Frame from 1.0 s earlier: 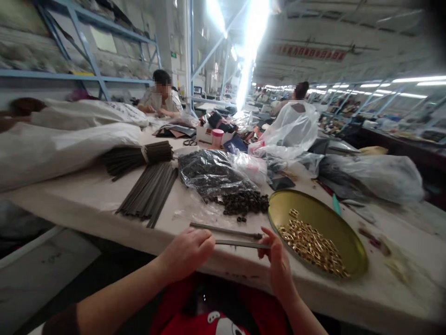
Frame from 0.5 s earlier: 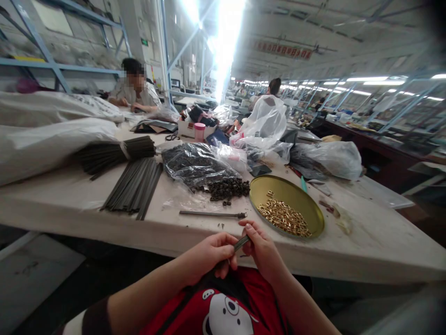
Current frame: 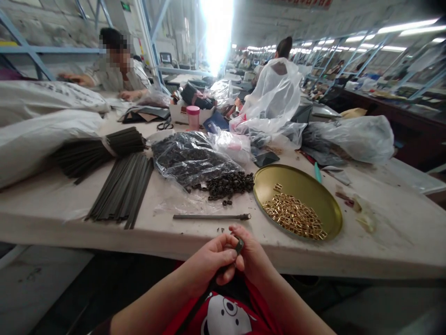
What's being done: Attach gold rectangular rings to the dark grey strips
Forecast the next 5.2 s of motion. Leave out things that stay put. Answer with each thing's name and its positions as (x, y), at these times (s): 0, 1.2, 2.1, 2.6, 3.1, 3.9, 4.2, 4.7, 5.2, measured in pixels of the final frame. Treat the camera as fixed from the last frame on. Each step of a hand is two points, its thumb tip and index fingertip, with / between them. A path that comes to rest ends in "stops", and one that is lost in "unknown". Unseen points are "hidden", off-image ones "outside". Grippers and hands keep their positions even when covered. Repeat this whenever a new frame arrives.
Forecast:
dark grey strip: (226, 262) (232, 223) (223, 225) (209, 222) (219, 210) (230, 225) (231, 215) (231, 206) (231, 206)
small black loop: (229, 202) (229, 202) (229, 202) (229, 203) (231, 203) (238, 222) (232, 216) (231, 208) (231, 207)
gold rectangular ring: hidden hidden hidden hidden hidden hidden hidden (275, 184) (240, 207)
left hand: (241, 250)/(237, 250) (236, 220)/(240, 222) (221, 223)/(222, 231) (216, 213)/(216, 215) (221, 208)/(219, 217) (233, 224)/(235, 226) (233, 214)/(234, 215) (234, 207)/(231, 217) (238, 206)/(235, 218)
right hand: (236, 224)/(234, 229) (242, 217)/(236, 222) (231, 209)/(229, 216) (231, 201)/(228, 201) (232, 198)/(234, 204) (239, 218)/(240, 217) (239, 214)/(237, 215) (280, 184)/(274, 187) (250, 215)/(239, 214)

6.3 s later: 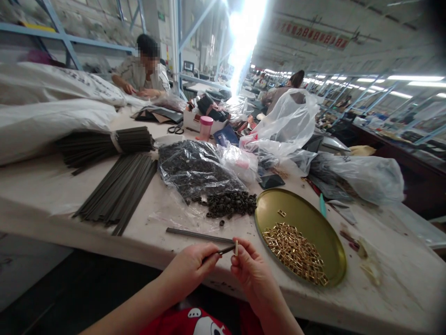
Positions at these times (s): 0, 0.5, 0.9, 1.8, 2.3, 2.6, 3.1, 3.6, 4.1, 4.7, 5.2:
dark grey strip: (220, 252) (225, 254) (225, 255) (225, 263) (227, 261) (227, 261) (226, 263) (225, 262) (221, 251) (216, 236) (222, 244)
gold rectangular ring: (236, 248) (231, 253) (231, 256) (232, 265) (234, 262) (234, 259) (233, 256) (228, 256) (223, 244) (220, 233) (225, 241)
left hand: (220, 256)/(225, 265) (236, 259)/(232, 262) (233, 258)/(230, 263) (230, 267)/(226, 272) (231, 263)/(228, 271) (232, 265)/(232, 272) (233, 270)/(236, 271) (228, 255)/(228, 246) (224, 250)/(231, 250) (220, 233)/(219, 241) (222, 246)/(224, 252)
right hand: (237, 248)/(234, 241) (235, 248)/(234, 254) (238, 248)/(237, 255) (238, 265)/(234, 268) (238, 264)/(242, 266) (237, 262)/(240, 257) (240, 267)/(233, 262) (235, 265)/(226, 261) (228, 238)/(225, 253) (222, 224)/(225, 231) (228, 246)/(228, 243)

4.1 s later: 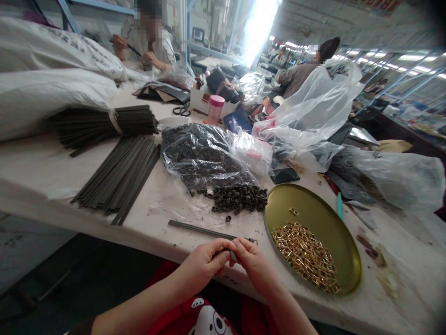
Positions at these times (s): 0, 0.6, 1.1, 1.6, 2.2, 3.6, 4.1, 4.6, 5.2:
dark grey strip: (227, 254) (222, 236) (230, 249) (231, 255) (229, 267) (236, 287) (236, 287) (238, 289) (209, 233)
small black loop: hidden hidden hidden (234, 262) hidden (238, 292) (239, 293) (242, 294) (239, 240)
gold rectangular ring: (231, 249) (226, 234) (234, 249) (229, 251) (240, 259) hidden hidden hidden (247, 241)
left hand: (231, 255)/(239, 254) (227, 235)/(226, 243) (229, 251)/(231, 257) (228, 261)/(234, 238) (231, 260)/(228, 230) (232, 291)/(245, 279) (235, 295)/(228, 316) (237, 293)/(229, 315) (211, 237)/(209, 238)
right hand: (235, 239)/(232, 255) (229, 223)/(232, 231) (237, 252)/(236, 247) (248, 257)/(231, 250) (235, 261)/(225, 248) (242, 282)/(240, 287) (245, 282)/(242, 288) (246, 286)/(240, 286) (244, 243)/(240, 237)

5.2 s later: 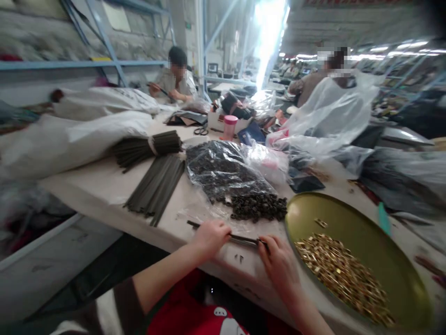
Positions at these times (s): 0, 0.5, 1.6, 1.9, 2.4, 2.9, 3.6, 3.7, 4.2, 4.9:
dark grey strip: hidden (158, 190) (234, 268) (225, 254) (222, 258) (224, 288) (244, 260) (246, 258) (246, 263) (257, 263)
small black loop: hidden hidden (269, 234) (259, 225) (269, 222) (262, 246) (266, 251) (265, 250) (263, 257) (258, 263)
gold rectangular ring: (264, 244) hidden hidden hidden (275, 250) stops
left hand: (230, 239)/(229, 241) (171, 195)/(168, 192) (218, 277)/(226, 273) (227, 257)/(229, 255) (224, 257)/(224, 256) (247, 272)/(245, 271) (251, 260)/(245, 264) (250, 259)/(245, 263) (242, 266)/(241, 271) (260, 265)/(258, 260)
right hand: (262, 247)/(259, 243) (255, 247)/(260, 234) (268, 234)/(264, 232) (254, 226)/(251, 226) (268, 223)/(264, 224) (262, 249)/(266, 259) (270, 250)/(268, 249) (268, 247)/(267, 248) (264, 257)/(265, 253) (260, 267)/(255, 263)

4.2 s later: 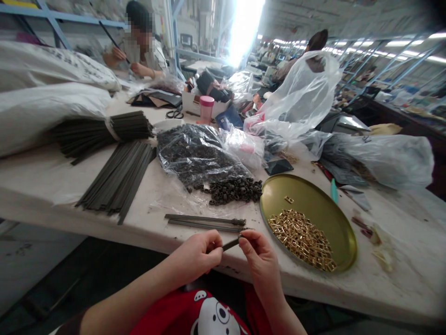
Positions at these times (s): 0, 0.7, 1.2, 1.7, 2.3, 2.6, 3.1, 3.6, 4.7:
dark grey strip: (223, 248) (234, 246) (230, 231) (233, 220) (227, 241) (224, 242) (218, 248) (219, 240) (226, 244)
small black loop: (240, 239) (235, 246) (229, 232) (232, 221) (224, 244) (220, 245) (218, 244) (216, 243) (223, 248)
gold rectangular ring: hidden hidden (287, 195) (250, 227) (236, 243) (233, 243) (235, 250) (233, 250) (235, 243)
left hand: (220, 252)/(218, 257) (236, 248)/(235, 242) (234, 224)/(228, 233) (243, 227)/(241, 230) (238, 251)/(235, 253) (235, 249)/(231, 254) (227, 251)/(228, 255) (229, 250)/(230, 250) (232, 247)/(226, 254)
right hand: (241, 239)/(241, 235) (237, 249)/(232, 246) (289, 194)/(292, 196) (254, 226)/(255, 229) (238, 246)/(240, 247) (236, 245)/(236, 249) (238, 248)/(232, 240) (237, 249)/(231, 238) (235, 246)/(233, 249)

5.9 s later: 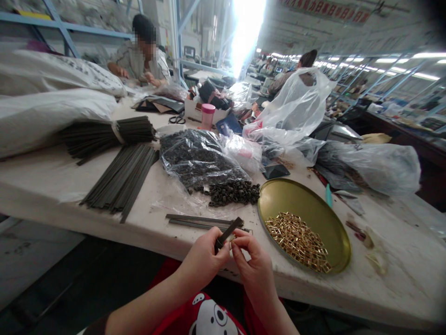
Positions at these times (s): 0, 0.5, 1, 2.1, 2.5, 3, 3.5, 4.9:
dark grey strip: (222, 239) (222, 239) (222, 241) (220, 234) (224, 248) (225, 246) (228, 249) (222, 248)
gold rectangular ring: (232, 242) (233, 240) (233, 240) (240, 236) (244, 242) (233, 243) (234, 247) (227, 250)
left hand: (228, 244)/(224, 249) (228, 243)/(224, 249) (227, 244)/(225, 248) (230, 236)/(230, 243) (225, 253)/(221, 270) (227, 250)/(224, 262) (231, 253)/(231, 263) (228, 250)/(222, 256)
right hand: (233, 246)/(231, 248) (233, 244)/(232, 247) (234, 241)/(235, 245) (245, 237)/(244, 238) (247, 241)/(247, 239) (239, 241)/(241, 239) (237, 248)/(236, 246) (233, 247)/(230, 246)

